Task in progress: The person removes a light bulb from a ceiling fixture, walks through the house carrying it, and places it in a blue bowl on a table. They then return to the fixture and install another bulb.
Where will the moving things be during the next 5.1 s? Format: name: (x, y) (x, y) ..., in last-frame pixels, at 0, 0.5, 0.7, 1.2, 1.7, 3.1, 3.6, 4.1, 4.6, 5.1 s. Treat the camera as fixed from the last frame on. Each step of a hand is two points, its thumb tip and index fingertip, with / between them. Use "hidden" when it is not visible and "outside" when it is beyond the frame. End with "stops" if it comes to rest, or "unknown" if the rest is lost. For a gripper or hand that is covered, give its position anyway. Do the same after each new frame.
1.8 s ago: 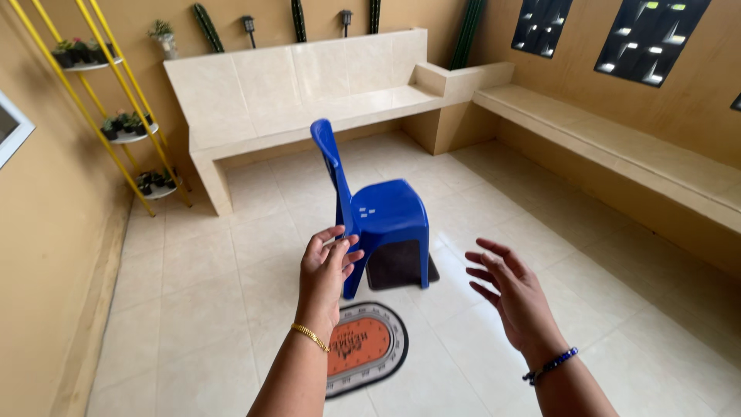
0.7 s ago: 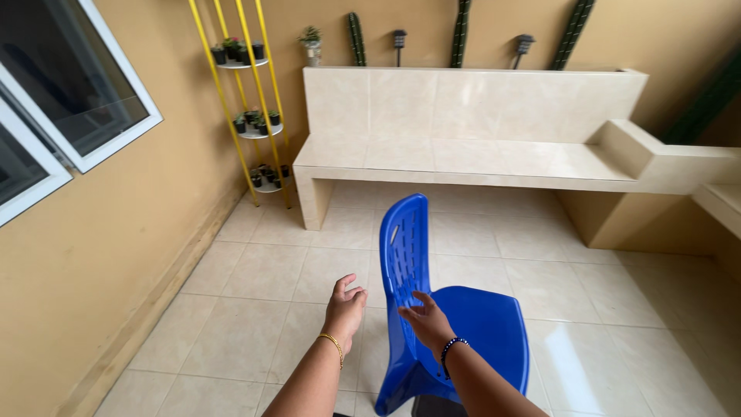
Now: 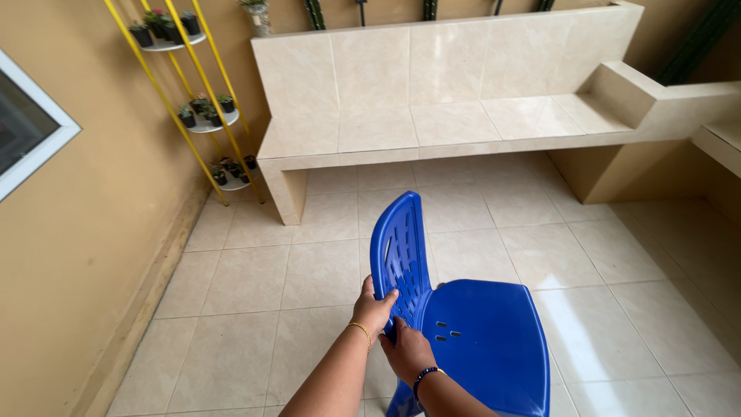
blue plastic chair: (452, 322) (436, 338) (431, 342) (431, 346) (419, 328) hidden hidden hidden hidden hidden
left hand: (395, 292)/(371, 273) (372, 326)/(360, 311) (362, 335)/(350, 317) (366, 291)/(358, 250) (363, 293)/(358, 251) unknown
right hand: (381, 337)/(394, 323) (369, 375)/(387, 355) (353, 389)/(371, 356) (534, 347)/(546, 331) (568, 258)/(568, 245) (425, 46)/(421, 21) outside unknown

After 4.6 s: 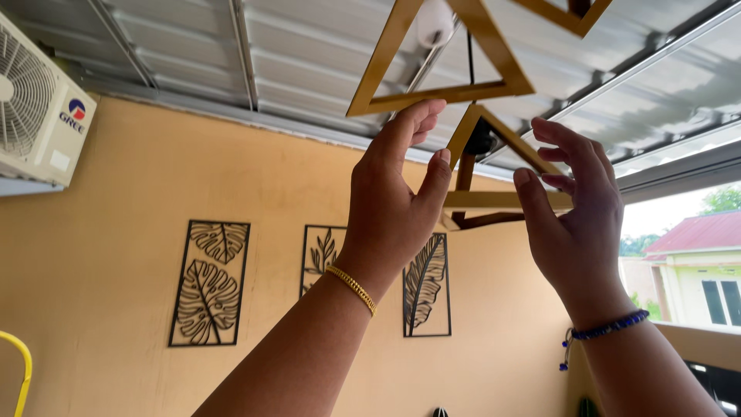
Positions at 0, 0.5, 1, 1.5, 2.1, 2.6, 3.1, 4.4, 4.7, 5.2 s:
gold triangular pendant lampshade: (440, 58) (457, 19) (437, 27) (450, 24) (401, 27) (410, 36) (485, 14) (485, 25) (492, 21) (495, 24)
white LED light bulb: (434, 23) (434, 23) (434, 23) (434, 23) (434, 23) (434, 23) (434, 23) (459, 27) (466, 32) (468, 36)
left hand: (444, 155)/(439, 105) (411, 33)/outside (405, 58)/(397, 12) (395, 77)/(391, 37) outside outside outside outside outside outside
right hand: (519, 177)/(535, 127) (489, 78)/(512, 25) (472, 62)/(486, 34) (485, 69)/(498, 50) (449, 69)/(444, 33) (466, 74)/(471, 29) (455, 56)/(481, 27) (453, 43)/(456, 25) (456, 36)/(459, 24) (462, 37)/(450, 31)

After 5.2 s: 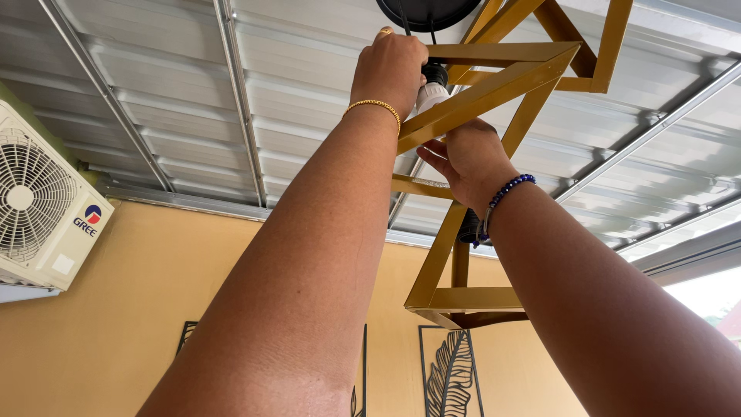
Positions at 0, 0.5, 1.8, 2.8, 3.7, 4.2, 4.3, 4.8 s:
gold triangular pendant lampshade: (475, 102) (477, 100) (476, 106) (474, 104) (463, 107) (459, 105) (457, 106) (444, 107)
white LED light bulb: (434, 104) (439, 101) (436, 114) (430, 109) (420, 115) (418, 110) (417, 113) (411, 114)
left hand: (420, 74)/(416, 71) (410, 83)/(413, 68) (410, 81)/(415, 65) (408, 83)/(410, 66) (398, 88)/(403, 71) (397, 84)/(401, 69) (396, 83)/(401, 70) (388, 88)/(394, 73)
right hand: (442, 118)/(430, 114) (443, 120)/(432, 113) (447, 107)/(429, 118) (430, 109)/(428, 111) (436, 111)/(439, 108) (421, 114)/(429, 105) (430, 109)/(433, 101) (421, 122)/(424, 113)

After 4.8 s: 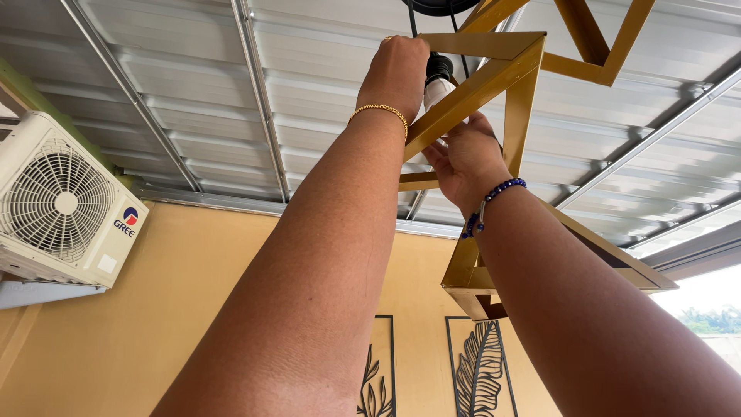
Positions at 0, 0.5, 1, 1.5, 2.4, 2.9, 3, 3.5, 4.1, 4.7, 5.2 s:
gold triangular pendant lampshade: (469, 95) (470, 94) (465, 96) (459, 92) (436, 159) hidden hidden hidden hidden hidden hidden
white LED light bulb: (440, 104) (439, 104) (434, 115) (439, 150) (498, 267) outside outside outside outside outside outside
left hand: (410, 79)/(416, 63) (407, 74)/(416, 62) (403, 73)/(411, 63) (397, 51)/(397, 62) (407, 213)/(407, 174) outside outside outside outside unknown
right hand: (446, 112)/(448, 103) (448, 109)/(445, 101) (443, 108)/(452, 101) (437, 147)/(442, 143) (506, 295)/(512, 252) outside outside outside outside unknown

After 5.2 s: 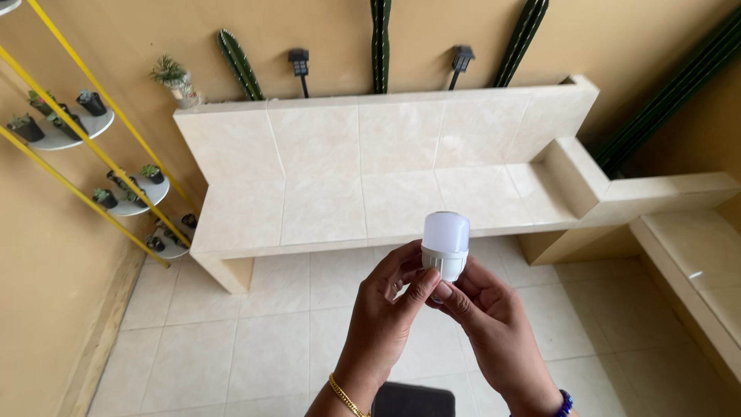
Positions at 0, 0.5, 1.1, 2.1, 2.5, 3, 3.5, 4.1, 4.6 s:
white LED light bulb: (445, 248) (482, 229) (460, 287) outside hidden hidden hidden hidden hidden
left hand: (437, 268)/(434, 242) (467, 258)/(464, 218) (440, 321)/(446, 272) outside unknown
right hand: (442, 282)/(433, 250) (475, 268)/(474, 226) (454, 326)/(453, 279) outside unknown

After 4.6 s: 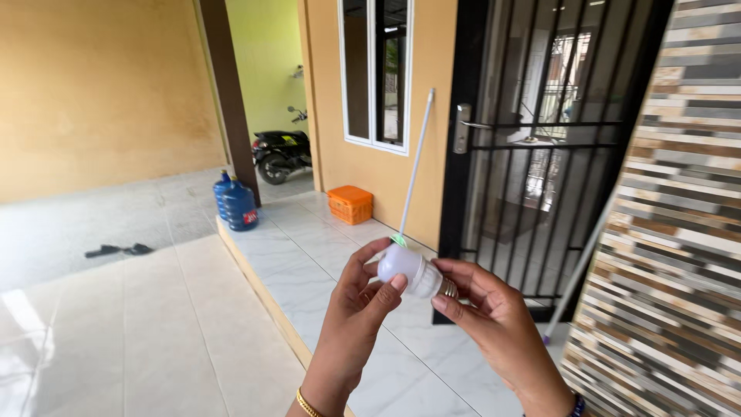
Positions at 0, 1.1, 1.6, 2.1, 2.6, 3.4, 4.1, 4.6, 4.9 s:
white LED light bulb: (413, 273) (387, 132) (391, 91) (359, 76) (374, 79) (438, 69) (492, 80) (537, 70) (562, 69)
left hand: (402, 282)/(392, 245) (379, 129)/(375, 124) (385, 86)/(382, 84) (353, 73)/(350, 71) (369, 79)/(367, 77) (429, 71)/(435, 67) (482, 79)/(494, 76) (526, 70)/(539, 67) (549, 67)/(565, 65)
right hand: (439, 301)/(435, 269) (399, 140)/(398, 136) (403, 98)/(402, 96) (369, 85)/(369, 79) (382, 86)/(383, 80) (442, 74)/(447, 70) (491, 86)/(498, 83) (537, 77)/(545, 74) (560, 77)/(569, 75)

